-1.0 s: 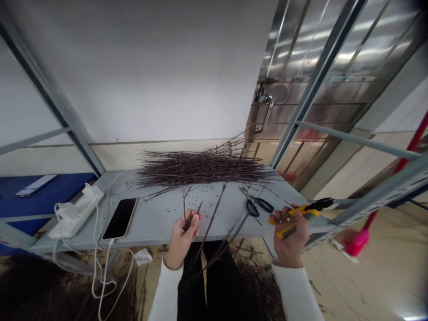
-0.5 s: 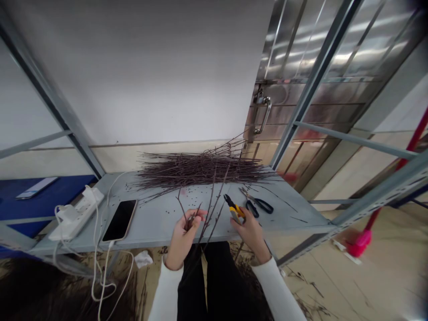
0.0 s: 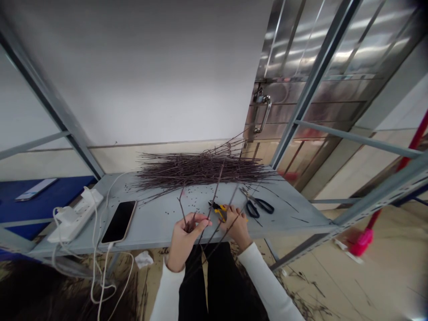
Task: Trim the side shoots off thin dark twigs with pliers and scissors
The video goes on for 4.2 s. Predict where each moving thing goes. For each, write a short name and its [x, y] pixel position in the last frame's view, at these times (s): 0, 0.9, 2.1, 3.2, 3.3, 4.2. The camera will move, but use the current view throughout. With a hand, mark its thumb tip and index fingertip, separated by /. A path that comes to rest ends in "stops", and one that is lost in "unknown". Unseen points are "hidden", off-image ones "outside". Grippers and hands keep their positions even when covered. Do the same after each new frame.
dark-handled scissors: [255, 203] [254, 204] [245, 215] [244, 216] [241, 217] [229, 231]
left hand: [207, 221]/[206, 221] [200, 216]/[197, 214] [202, 215]/[204, 219] [202, 215]/[202, 218] [201, 214]/[202, 217] [205, 217]/[206, 220]
right hand: [221, 218]/[223, 208] [256, 210]/[258, 205] [234, 217]/[239, 205] [232, 216]/[245, 215] [231, 220]/[243, 216] [220, 236]/[230, 224]

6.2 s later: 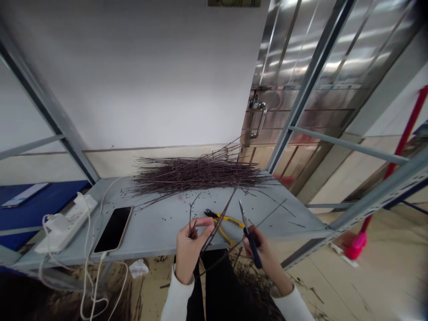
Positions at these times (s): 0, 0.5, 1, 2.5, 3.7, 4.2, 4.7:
dark-handled scissors: [250, 235] [257, 237] hidden [256, 216] [263, 220] [267, 219] [270, 217]
thin dark branching twig: [194, 235] [194, 237] [195, 239] [192, 245] [199, 252] [210, 237] [221, 238]
left hand: [211, 225]/[211, 222] [216, 230]/[214, 229] [214, 230]/[213, 238] [209, 234]/[208, 243] [213, 239]/[214, 246] [227, 228]/[230, 216] [237, 229]/[242, 217]
right hand: [241, 237]/[246, 239] [246, 240]/[244, 223] unknown

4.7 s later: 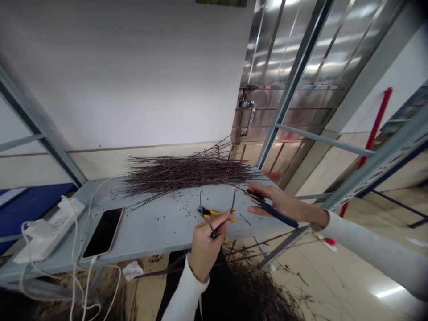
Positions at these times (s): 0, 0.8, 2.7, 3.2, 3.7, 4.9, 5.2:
yellow-handled cutting pliers: [214, 216] [214, 216] [214, 216] [214, 216] [212, 216] [223, 201] [224, 199]
dark-handled scissors: [256, 208] [260, 206] [280, 183] [242, 207] stops
thin dark branching twig: [214, 233] [216, 235] [188, 237] [186, 238] [183, 239] [187, 239] [188, 241]
left hand: [228, 223]/[233, 211] [217, 233]/[222, 216] [198, 225]/[201, 215] [196, 225]/[201, 218] [193, 226]/[199, 219] [201, 227]/[206, 219] [203, 228]/[207, 219]

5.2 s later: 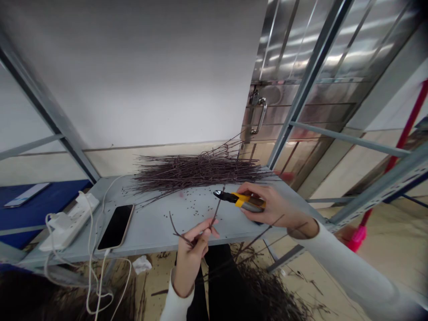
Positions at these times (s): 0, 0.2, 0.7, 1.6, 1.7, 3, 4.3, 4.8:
yellow-handled cutting pliers: [239, 201] [237, 200] [236, 204] hidden hidden [241, 214] [241, 210] [247, 216]
thin dark branching twig: [197, 240] [198, 243] [196, 241] [195, 241] [195, 240] [200, 243] [209, 248] [201, 240]
left hand: [213, 228]/[216, 219] [214, 229]/[215, 217] [210, 228]/[212, 217] [208, 227]/[214, 222] [209, 228]/[214, 223] [206, 233]/[216, 231] [211, 240]/[222, 219] [202, 234]/[215, 221]
right hand: [242, 210]/[236, 198] [241, 204]/[236, 194] [236, 211]/[234, 202] [238, 229]/[233, 220] [236, 226]/[233, 215] [253, 220]/[242, 206] [243, 216]/[240, 204] [250, 222]/[242, 209]

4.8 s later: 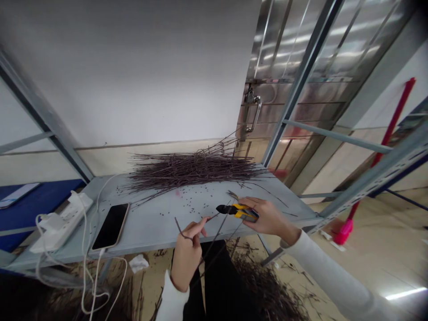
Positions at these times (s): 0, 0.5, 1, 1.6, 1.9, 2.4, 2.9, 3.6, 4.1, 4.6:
yellow-handled cutting pliers: [238, 211] [235, 223] [234, 212] [229, 213] [232, 218] [246, 215] [238, 211] [229, 207] [228, 218] [231, 217]
thin dark branching twig: [196, 236] [200, 240] [192, 242] [197, 244] [201, 250] [211, 250] [191, 238] [191, 241] [191, 241] [198, 244]
left hand: [198, 231]/[210, 217] [205, 228]/[219, 223] [194, 230]/[208, 216] [200, 230]/[211, 212] [206, 231]/[217, 217] [218, 235]/[231, 224] [200, 225]/[212, 220] [194, 227]/[206, 212] [193, 226]/[204, 213] [207, 229]/[217, 219]
right hand: [244, 218]/[236, 206] [237, 236]/[234, 234] [237, 226]/[234, 223] [228, 226]/[231, 224] [225, 231]/[224, 226] [236, 212]/[242, 207] unknown

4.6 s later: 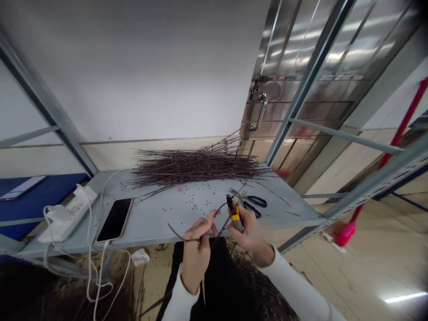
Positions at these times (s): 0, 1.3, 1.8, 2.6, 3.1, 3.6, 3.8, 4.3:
yellow-handled cutting pliers: [235, 213] [231, 207] [229, 222] [230, 216] [229, 215] [235, 206] [239, 211] [241, 222]
thin dark branching twig: [202, 238] [194, 242] [190, 235] [192, 238] [192, 240] [192, 241] [191, 241] [196, 248]
left hand: [211, 225]/[221, 215] [198, 227]/[210, 210] [197, 223]/[211, 212] [196, 228]/[209, 213] [195, 232]/[212, 220] [194, 238]/[211, 227] [192, 237]/[211, 224] [198, 235]/[218, 223]
right hand: [228, 224]/[231, 220] [228, 213]/[228, 210] [225, 231]/[224, 238] [223, 225]/[225, 225] [225, 222]/[228, 222] [244, 211]/[236, 203] [245, 216]/[237, 208] [243, 241]/[241, 236]

